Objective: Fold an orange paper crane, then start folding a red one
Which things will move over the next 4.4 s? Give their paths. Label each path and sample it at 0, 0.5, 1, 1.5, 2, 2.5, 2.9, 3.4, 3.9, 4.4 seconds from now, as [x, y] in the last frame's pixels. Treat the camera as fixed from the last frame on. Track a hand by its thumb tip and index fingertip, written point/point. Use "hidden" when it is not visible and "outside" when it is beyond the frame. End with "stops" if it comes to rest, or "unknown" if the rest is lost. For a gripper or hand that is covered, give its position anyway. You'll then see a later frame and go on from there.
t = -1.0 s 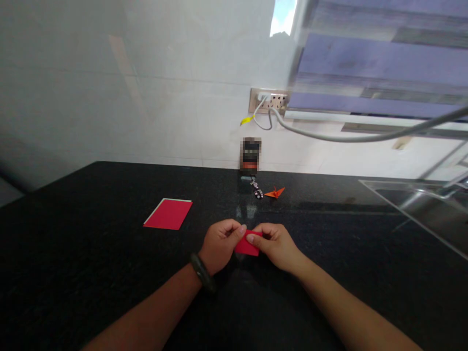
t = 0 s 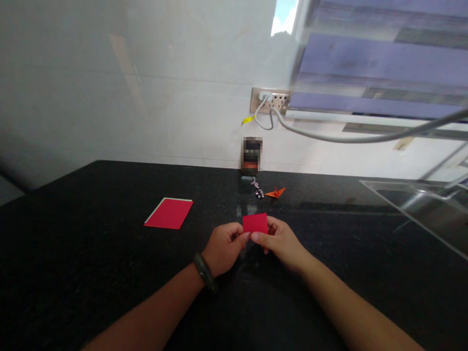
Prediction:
small folded red origami paper: [255, 226] [257, 226] [248, 217] [260, 232] [257, 236] [255, 234] [252, 220] [248, 217] [251, 220] [247, 230]
left hand: [250, 235]/[244, 245] [250, 232]/[248, 247] [241, 222]/[238, 236] [253, 238]/[250, 251] [255, 239]/[246, 252] [254, 236]/[251, 246] [251, 231]/[252, 238] [247, 228]/[248, 236] [252, 233]/[252, 242] [247, 224]/[250, 229]
right hand: [251, 235]/[251, 227] [251, 235]/[256, 240] [262, 225]/[267, 231] [259, 221]/[259, 234] [256, 226]/[258, 234] [257, 225]/[257, 230] [261, 220]/[264, 222] [260, 223]/[259, 212] [260, 219]/[261, 222] [256, 226]/[260, 226]

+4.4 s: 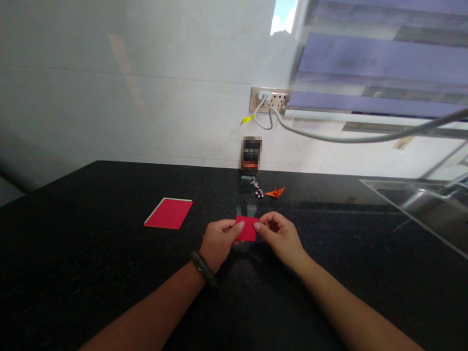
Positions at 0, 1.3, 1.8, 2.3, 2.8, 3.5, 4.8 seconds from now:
right hand: [255, 225]/[260, 225] [255, 227]/[252, 226] [253, 230]/[254, 227] [256, 225]/[252, 226] [256, 227]/[251, 226] [256, 232]/[245, 227] [258, 238]/[246, 237]

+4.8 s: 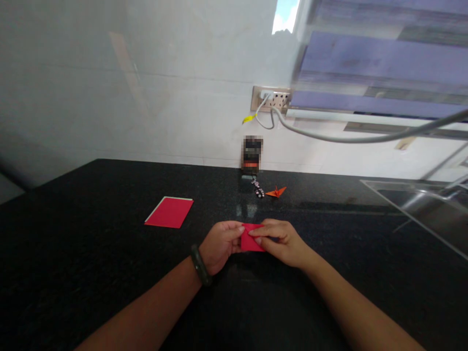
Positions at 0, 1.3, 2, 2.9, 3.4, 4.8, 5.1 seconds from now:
right hand: [260, 238]/[248, 237] [255, 233]/[251, 233] [255, 235]/[252, 236] [251, 232]/[254, 222] [249, 232]/[250, 234] [255, 230]/[256, 241] [255, 229]/[256, 236]

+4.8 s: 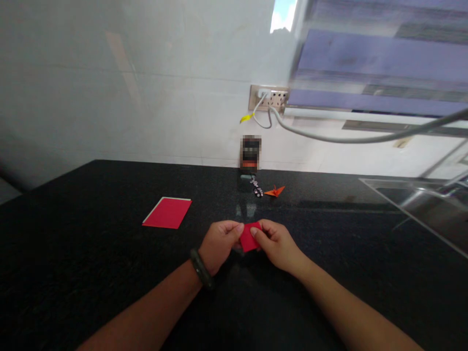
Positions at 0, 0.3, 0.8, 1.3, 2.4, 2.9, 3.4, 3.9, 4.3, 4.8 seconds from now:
small folded red origami paper: [250, 236] [253, 234] [252, 229] [251, 235] [244, 225] [249, 226] stops
left hand: [248, 225]/[250, 236] [248, 227]/[246, 235] [245, 225]/[247, 233] [252, 235]/[251, 243] [245, 223]/[247, 228] [250, 228]/[252, 232] [252, 229]/[255, 238] [255, 237]/[253, 243] [252, 233]/[253, 242] [250, 232]/[251, 239]
right hand: [252, 230]/[254, 241] [253, 228]/[254, 236] [256, 221]/[259, 232] [251, 231]/[258, 239] [253, 240]/[248, 230] [257, 228]/[254, 232] [258, 225]/[256, 231] [258, 225]/[256, 233] stops

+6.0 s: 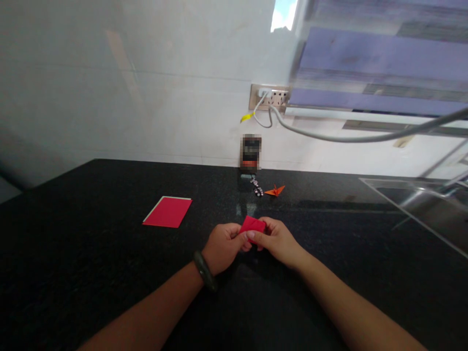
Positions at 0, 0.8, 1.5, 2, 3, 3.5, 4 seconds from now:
left hand: [252, 232]/[252, 242] [247, 228]/[249, 241] [246, 223]/[244, 232] [241, 217]/[243, 213] [248, 228]/[249, 226] [245, 228]/[248, 227] [243, 222]/[250, 230]
right hand: [248, 234]/[255, 235] [254, 223]/[253, 232] [253, 224]/[257, 230] [254, 232]/[248, 227] [253, 226]/[252, 226] [261, 233]/[248, 232] [261, 234]/[252, 239]

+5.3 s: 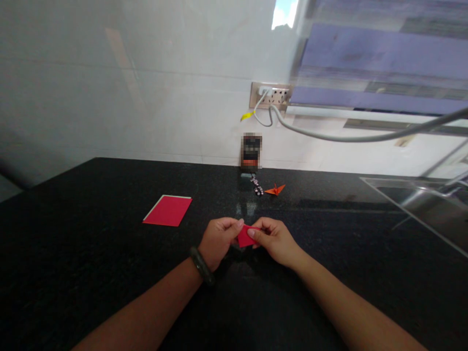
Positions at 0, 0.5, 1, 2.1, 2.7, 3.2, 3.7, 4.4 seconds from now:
small folded red origami paper: [246, 235] [247, 238] [249, 237] [250, 221] [251, 220] [253, 225] [254, 224] [259, 226]
left hand: [247, 222]/[249, 233] [252, 229]/[247, 233] [248, 224]/[249, 236] [247, 222]/[251, 229] [252, 227]/[254, 231] [253, 229]/[255, 233] [251, 227]/[254, 235] [254, 236]/[255, 249]
right hand: [248, 231]/[253, 237] [250, 232]/[251, 238] [253, 226]/[254, 238] [256, 229]/[249, 230] [256, 225]/[252, 227] [247, 232]/[251, 230] [253, 224]/[255, 233] [250, 228]/[255, 233]

